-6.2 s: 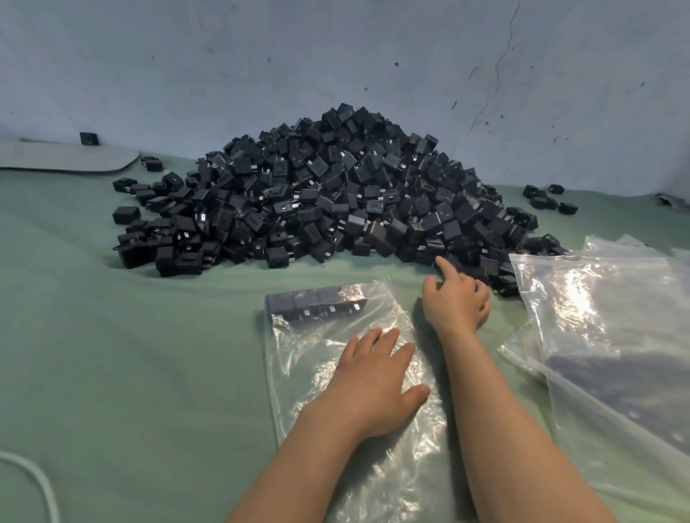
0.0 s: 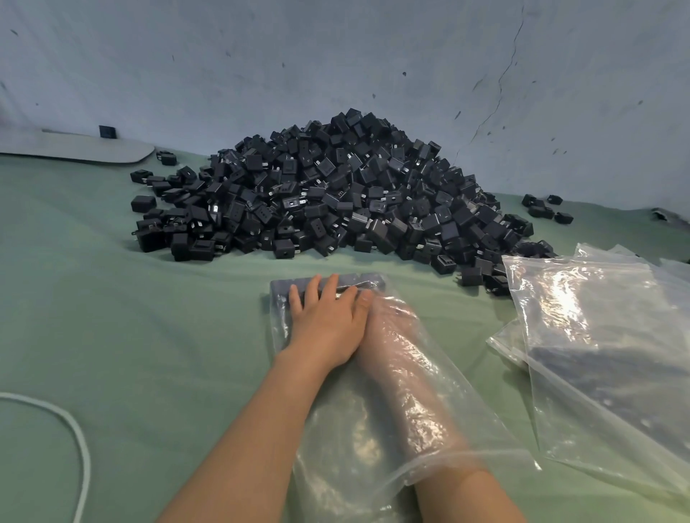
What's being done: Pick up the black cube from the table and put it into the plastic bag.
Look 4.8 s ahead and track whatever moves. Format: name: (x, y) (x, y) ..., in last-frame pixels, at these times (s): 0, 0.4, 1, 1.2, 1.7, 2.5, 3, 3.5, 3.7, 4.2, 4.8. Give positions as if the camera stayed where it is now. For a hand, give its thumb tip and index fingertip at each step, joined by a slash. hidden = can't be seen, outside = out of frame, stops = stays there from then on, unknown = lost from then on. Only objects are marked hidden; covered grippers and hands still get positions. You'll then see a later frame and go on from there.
black cube charger: hidden hidden hidden hidden hidden (392, 298) (379, 289) stops
left hand: (363, 291)/(356, 282) (360, 289)/(354, 283) (352, 281)/(351, 277) (344, 282)/(350, 279) (338, 283)/(355, 269) (302, 305)/(280, 277) (309, 289)/(279, 272) (298, 289)/(277, 269) stops

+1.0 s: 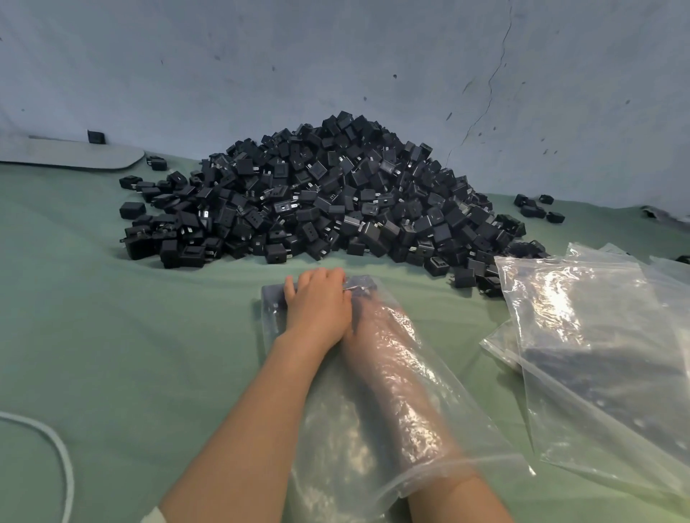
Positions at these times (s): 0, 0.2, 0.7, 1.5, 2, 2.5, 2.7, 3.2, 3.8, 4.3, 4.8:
black cube charger: hidden hidden hidden (385, 302) (371, 292) (371, 293) (373, 292) (373, 291) (371, 291) (369, 291) (364, 290)
left hand: (344, 285)/(343, 281) (337, 286)/(342, 283) (331, 287)/(348, 273) (294, 310)/(271, 282) (301, 294)/(270, 277) (290, 294)/(268, 275) stops
right hand: (345, 319)/(352, 303) (345, 321)/(353, 303) (344, 322)/(353, 302) (321, 326)/(343, 299) (325, 322)/(337, 304) (312, 324)/(310, 303) (343, 323)/(349, 316) (341, 312)/(364, 281) (345, 311)/(359, 276) (348, 311)/(356, 284) (351, 312)/(359, 298)

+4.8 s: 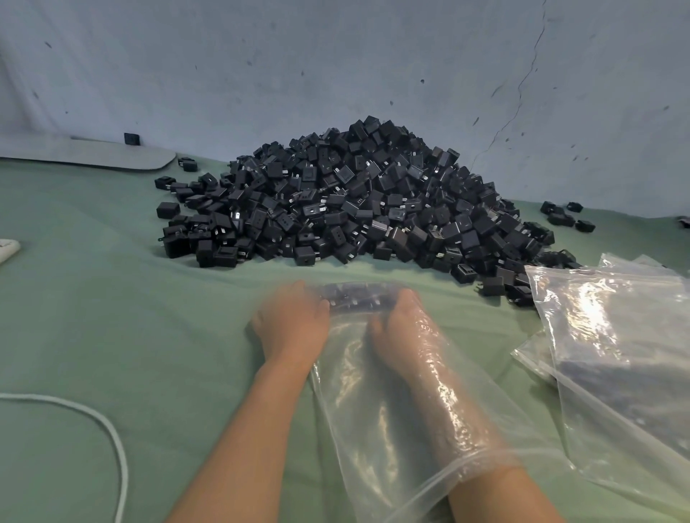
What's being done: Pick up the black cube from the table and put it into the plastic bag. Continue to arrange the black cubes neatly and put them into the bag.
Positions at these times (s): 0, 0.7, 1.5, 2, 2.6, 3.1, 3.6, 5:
clear plastic zip bag: (401, 403) (401, 404) (400, 404) (400, 404) (398, 404) (393, 397) (383, 401) (371, 394)
black cube charger: (305, 256) (305, 256) (305, 256) (305, 256) (305, 256) (305, 256) (308, 255) (295, 298)
row of black cube chargers: (342, 298) (342, 297) (341, 293) (338, 292) (337, 292) (338, 290) (319, 296) hidden
left hand: (321, 295)/(300, 277) (319, 297)/(299, 278) (350, 294)/(350, 281) (369, 315)/(364, 296) (370, 317)/(358, 293) (368, 315)/(359, 292) (304, 299)/(289, 284) (275, 267)/(302, 282)
right hand: (380, 317)/(387, 303) (376, 318)/(392, 307) (384, 323)/(384, 298) (369, 327)/(378, 293) (371, 320)/(377, 292) (348, 486)/(327, 456) (299, 249)/(298, 244) (280, 277)/(271, 288)

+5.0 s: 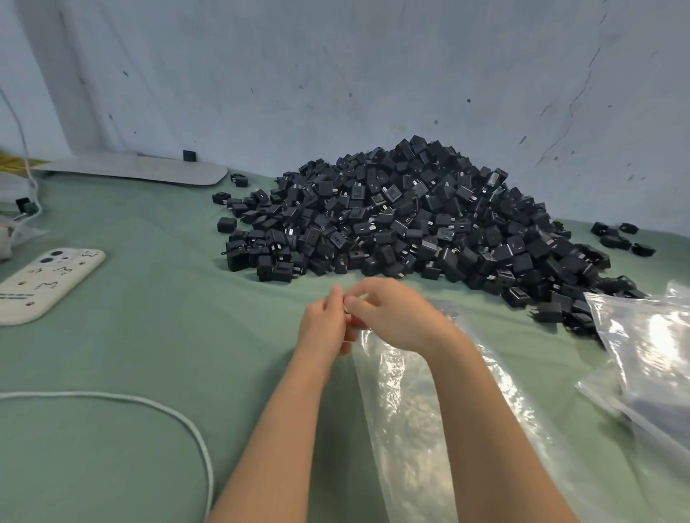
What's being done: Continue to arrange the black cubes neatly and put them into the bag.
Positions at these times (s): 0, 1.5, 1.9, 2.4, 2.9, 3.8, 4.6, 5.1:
clear plastic zip bag: (437, 421) (442, 426) (453, 402) (459, 408) (453, 426) (452, 427) (452, 428) (453, 422)
black cube charger: (350, 316) (502, 349) (511, 489) (425, 402) (382, 358) (367, 330) stops
left hand: (336, 287)/(360, 302) outside/(473, 434) (457, 445)/(474, 442) (516, 460)/(517, 398) (365, 296)/(357, 279) (374, 322)/(352, 295) (379, 326)/(351, 293) (379, 327)/(355, 294)
right hand: (346, 298)/(337, 308) (526, 381)/(505, 345) (549, 514)/(525, 522) unknown

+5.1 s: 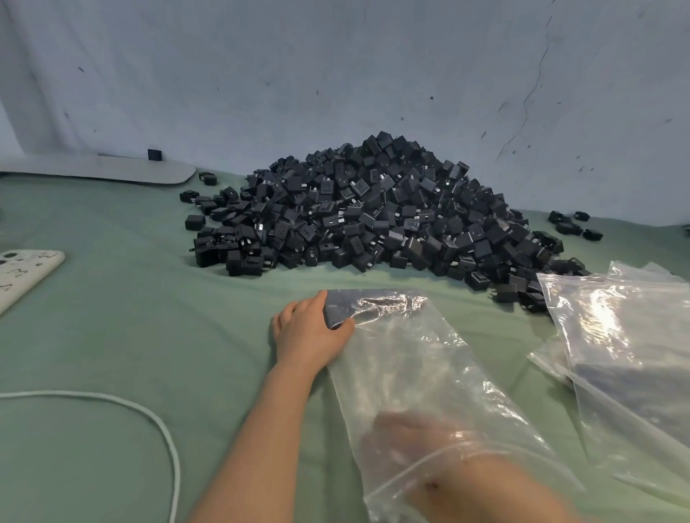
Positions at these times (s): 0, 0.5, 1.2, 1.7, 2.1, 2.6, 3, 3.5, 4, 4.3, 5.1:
clear plastic zip bag: (420, 399) (408, 406) (397, 381) (398, 388) (398, 402) (406, 407) (406, 411) (404, 409) (405, 406) (405, 375) (417, 410)
black cube charger: (337, 316) (338, 317) hidden hidden (339, 314) (343, 318) (343, 321) (342, 320) (339, 336) (339, 336) (343, 322)
black cube charger: (363, 262) (364, 266) (347, 311) (349, 307) (370, 298) (401, 336) (391, 339) (383, 350) (442, 332) (455, 430) (376, 333)
left hand: (348, 313)/(324, 284) (352, 311)/(323, 282) (356, 314)/(336, 284) (356, 314)/(336, 290) (353, 314)/(334, 288) (352, 312)/(333, 288) (352, 313)/(334, 288) (351, 316)/(334, 293) (449, 516)/(428, 471) (415, 396)/(416, 408) (334, 291)/(334, 273)

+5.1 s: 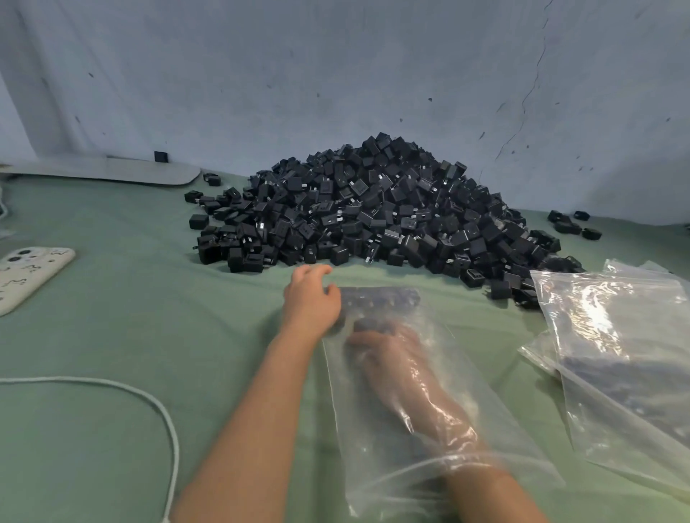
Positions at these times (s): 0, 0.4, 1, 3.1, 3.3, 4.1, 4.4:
clear plastic zip bag: (408, 399) (406, 397) (406, 399) (399, 394) (396, 399) (397, 388) (391, 392)
black cube charger: (370, 327) (357, 321) (356, 320) (354, 318) (354, 318) (353, 315) hidden
left hand: (329, 286)/(330, 269) (325, 300)/(333, 287) (325, 300)/(332, 288) (327, 299)/(319, 283) (335, 300)/(316, 282) (335, 300)/(314, 288) (348, 301)/(328, 280)

